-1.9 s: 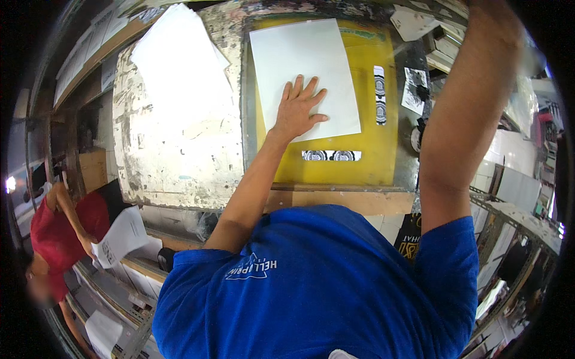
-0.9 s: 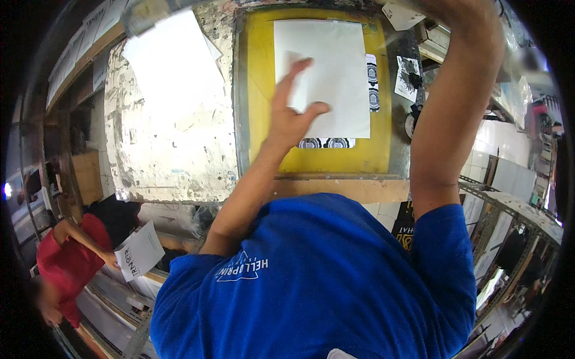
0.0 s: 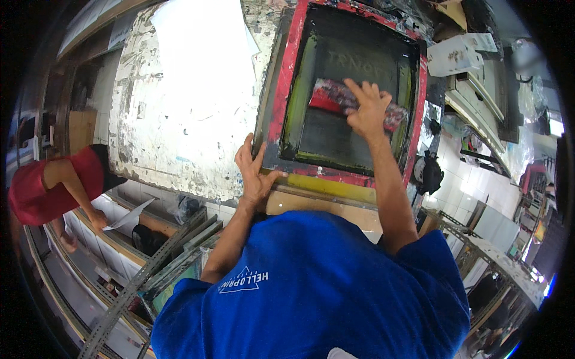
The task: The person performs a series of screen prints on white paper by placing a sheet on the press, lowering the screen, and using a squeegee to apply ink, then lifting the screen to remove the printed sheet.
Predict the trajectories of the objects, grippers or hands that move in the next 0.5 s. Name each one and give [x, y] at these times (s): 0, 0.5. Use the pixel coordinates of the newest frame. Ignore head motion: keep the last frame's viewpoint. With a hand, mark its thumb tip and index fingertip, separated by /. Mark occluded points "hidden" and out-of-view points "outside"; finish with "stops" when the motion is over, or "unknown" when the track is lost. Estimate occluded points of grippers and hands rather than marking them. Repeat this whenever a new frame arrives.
red ink-stained squeegee: [358, 104] [369, 32]
right hand: [351, 110]/[348, 80] [362, 35]/[357, 13]

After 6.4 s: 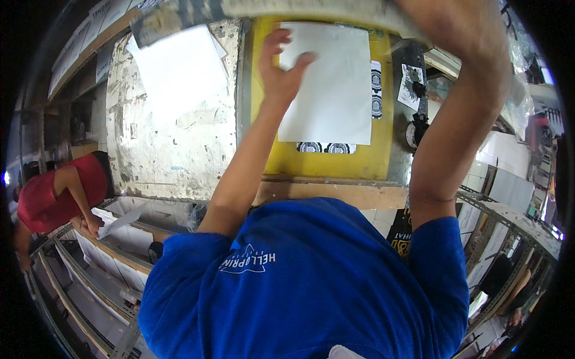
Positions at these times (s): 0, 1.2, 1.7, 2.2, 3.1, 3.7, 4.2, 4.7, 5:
red screen printing frame: [287, 7] [320, 74] [323, 72] [324, 73] [322, 75] [322, 62] outside outside outside
red ink-stained squeegee: hidden [335, 69] [334, 132] [334, 105] [329, 2] [344, 102] outside outside hidden
white paper sheet: [325, 83] [325, 83] [325, 83] [325, 83] [325, 83] [325, 83] [325, 83] [328, 73] [243, 78]
left hand: [312, 56]/[286, 30] [281, 164]/[248, 134] [279, 158]/[249, 131] [277, 163]/[254, 135] [279, 169]/[249, 140] [267, 153]/[222, 120] [269, 16]/[260, 10] [253, 26]/[252, 26] [166, 88]/[169, 88]
right hand: outside [327, 73]/[319, 58] [330, 135]/[318, 111] [331, 114]/[317, 84] [327, 2]/outside [352, 110]/[331, 67] unknown

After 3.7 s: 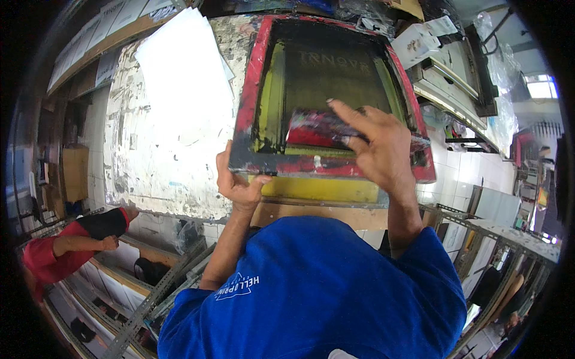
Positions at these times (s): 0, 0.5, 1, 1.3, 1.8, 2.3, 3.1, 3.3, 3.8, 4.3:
red screen printing frame: [328, 94] [360, 7] outside outside [358, 6] hidden hidden hidden [397, 30] [406, 29]
red ink-stained squeegee: [346, 130] outside outside hidden hidden hidden hidden hidden hidden hidden
black rag: [407, 160] [407, 160] [407, 160] [407, 160] [407, 160] [417, 163] [387, 124] [317, 100] [281, 67] [377, 36]
white paper sheet: [328, 111] [328, 111] [331, 104] [252, 103] [177, 153] [173, 197] [173, 197] [173, 197] hidden hidden
left hand: [273, 174]/[230, 140] [276, 45]/[267, 38] [259, 54]/[259, 53] [171, 103]/[174, 104] [119, 161]/[113, 165] [414, 179]/[415, 144] [366, 108]/[366, 109] [314, 94]/[303, 86] [273, 52]/[281, 51] [358, 23]/[372, 19]
right hand: [352, 137]/[337, 100] outside outside outside outside [467, 74]/[459, 52] [458, 75]/[452, 57] [453, 57]/[447, 41] [443, 14]/[438, 3] [446, 4]/outside

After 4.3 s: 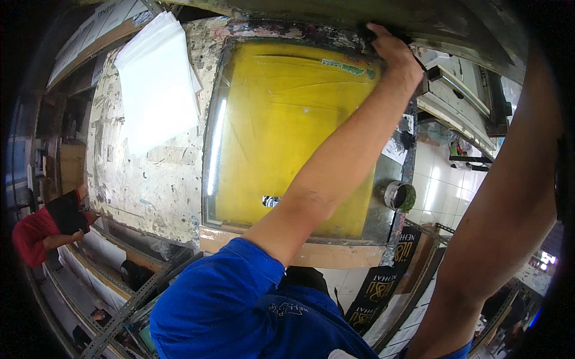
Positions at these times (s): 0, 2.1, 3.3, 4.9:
red screen printing frame: [404, 20] outside hidden hidden
black rag: [370, 34] [401, 207] stops
white paper sheet: hidden hidden [300, 117] [292, 170]
left hand: [346, 17]/[367, 13] [318, 150]/[311, 131] [316, 166]/[325, 135] [273, 208]/[217, 126]

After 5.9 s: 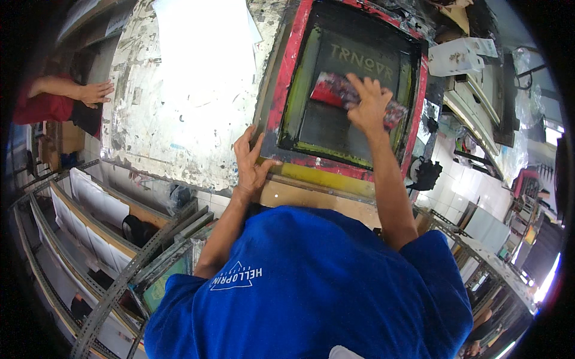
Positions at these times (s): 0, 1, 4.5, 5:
red ink-stained squeegee: [358, 100] [385, 17] hidden hidden
left hand: [278, 163]/[265, 133] [280, 168]/[260, 137] [356, 127]/[365, 104] [360, 138]/[368, 114]
right hand: [352, 105]/[349, 76] [383, 20]/[382, 2] unknown

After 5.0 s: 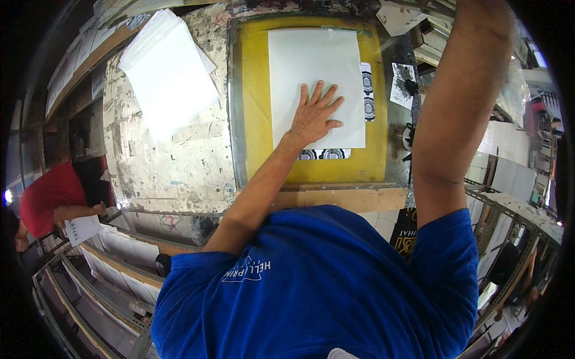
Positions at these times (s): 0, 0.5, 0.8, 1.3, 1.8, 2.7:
red ink-stained squeegee: hidden hidden [318, 125] [322, 112] [313, 23] [336, 54]
left hand: [341, 125]/[342, 99] [307, 119]/[253, 67] [260, 166]/[222, 135] [268, 172]/[246, 150] [271, 177]/[246, 152] [266, 175]/[233, 151]

